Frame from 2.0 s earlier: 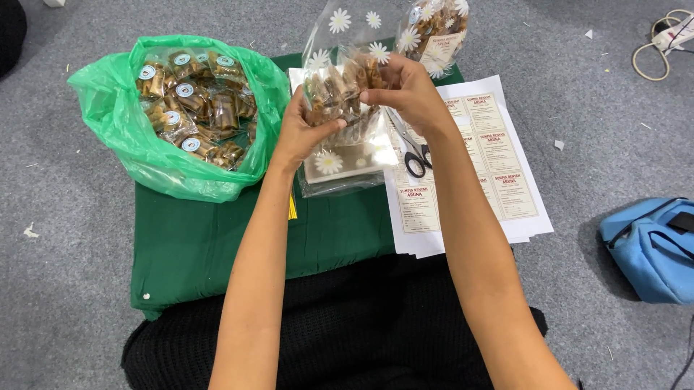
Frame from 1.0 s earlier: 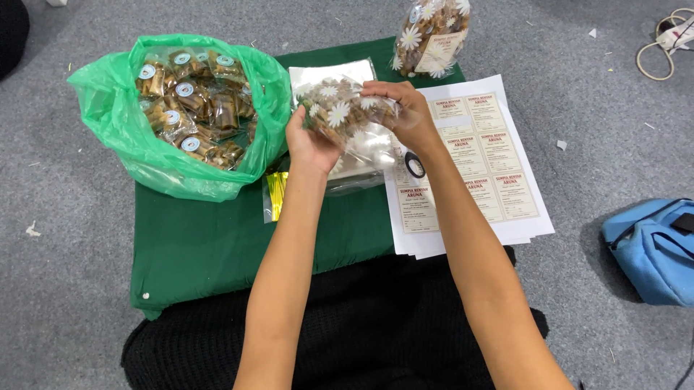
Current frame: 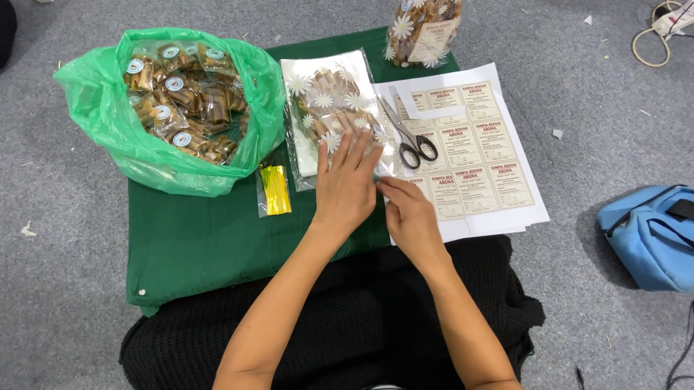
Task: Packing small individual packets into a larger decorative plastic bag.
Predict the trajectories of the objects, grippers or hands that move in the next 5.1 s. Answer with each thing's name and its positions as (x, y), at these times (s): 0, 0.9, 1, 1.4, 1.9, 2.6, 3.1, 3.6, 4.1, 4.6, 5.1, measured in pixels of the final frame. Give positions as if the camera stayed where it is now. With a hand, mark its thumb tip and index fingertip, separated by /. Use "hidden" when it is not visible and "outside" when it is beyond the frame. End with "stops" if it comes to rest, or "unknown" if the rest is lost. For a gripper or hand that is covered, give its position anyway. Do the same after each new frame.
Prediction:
left hand: (368, 177)/(379, 147) (382, 160)/(385, 144) (382, 160)/(385, 145) (382, 159)/(384, 142) (382, 160)/(389, 145) (389, 158)/(385, 138) (340, 135)/(342, 109) (331, 135)/(290, 119) (335, 135)/(294, 113) (317, 135)/(300, 133) (311, 131)/(298, 121)
right hand: (391, 200)/(377, 186) (360, 184)/(361, 149) (359, 180)/(361, 145) (360, 186)/(357, 162) (370, 176)/(366, 174) (373, 180)/(370, 160) (380, 172)/(379, 142) (383, 166)/(390, 139) (381, 176)/(378, 137) (382, 103)/(392, 102) (363, 126)/(368, 126)

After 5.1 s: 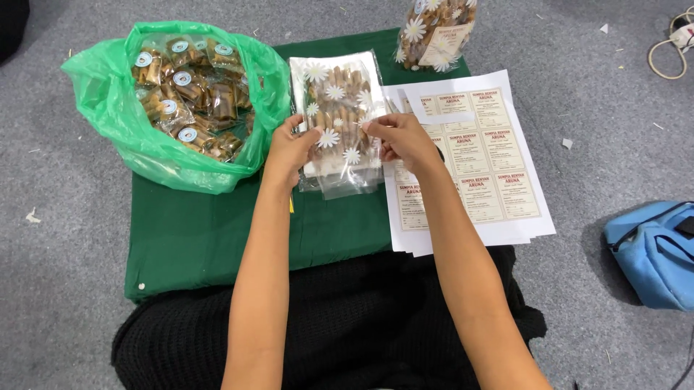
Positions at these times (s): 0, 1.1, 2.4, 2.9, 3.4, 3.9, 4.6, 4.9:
left hand: (316, 131)/(305, 120) (347, 148)/(350, 127) (331, 198)/(317, 130) (343, 164)/(334, 134) (349, 172)/(314, 133) (347, 150)/(337, 123) (338, 147)/(340, 116) (326, 144)/(324, 113)
right hand: (369, 128)/(374, 128) (368, 111)/(378, 99) (341, 198)/(342, 138) (362, 152)/(366, 127) (369, 151)/(370, 132) (376, 166)/(372, 138) (382, 178)/(372, 145) (281, 143)/(269, 133)

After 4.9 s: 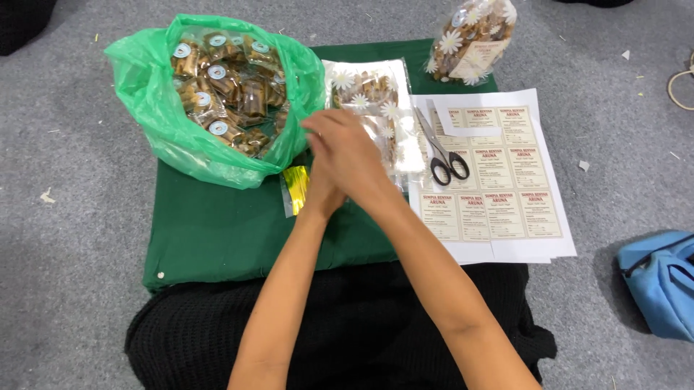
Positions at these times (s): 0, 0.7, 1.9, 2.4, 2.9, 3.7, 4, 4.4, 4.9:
small snack packet with round blue sticker: (237, 136) (248, 134) (402, 135) (400, 198) (394, 201) (389, 173) hidden hidden hidden
left hand: (352, 145)/(352, 114) (353, 146)/(348, 116) (380, 151)/(379, 102) (391, 167)/(397, 162) (393, 173)/(402, 162) (397, 168)/(402, 165) stops
right hand: (313, 140)/(303, 129) (240, 140)/(254, 126) (408, 137)/(405, 127) (409, 219)/(419, 225) (401, 211)/(397, 221) (389, 196)/(387, 173) (397, 204)/(390, 185) (392, 201)/(394, 177) (395, 202)/(407, 174)

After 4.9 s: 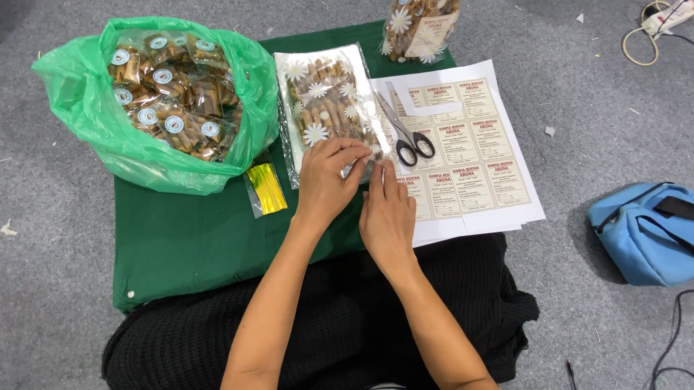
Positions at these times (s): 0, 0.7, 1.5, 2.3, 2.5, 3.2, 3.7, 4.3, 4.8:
left hand: (365, 157)/(372, 153) (371, 154)/(376, 151) (371, 155)/(381, 149) (378, 160)/(386, 154) (377, 162)/(385, 154) (376, 161)/(387, 152) (376, 162)/(385, 153) (356, 206)/(367, 200) (371, 201)/(361, 170)
right hand: (368, 194)/(377, 165) (347, 203)/(344, 184) (368, 197)/(360, 168) (368, 185)/(366, 165) (367, 187)/(366, 163) (344, 191)/(351, 156) (345, 191)/(350, 160) (369, 185)/(356, 172) (339, 172)/(338, 151)

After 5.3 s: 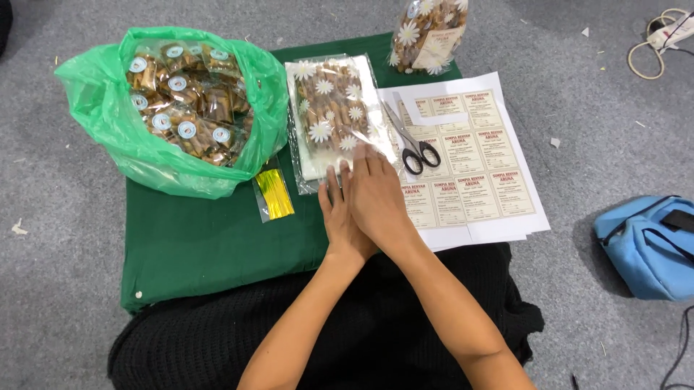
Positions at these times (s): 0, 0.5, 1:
left hand: (375, 211)/(358, 171) (389, 218)/(367, 177) (394, 222)/(368, 178)
right hand: (347, 171)/(354, 149) (330, 173)/(336, 156) (330, 165)/(334, 147)

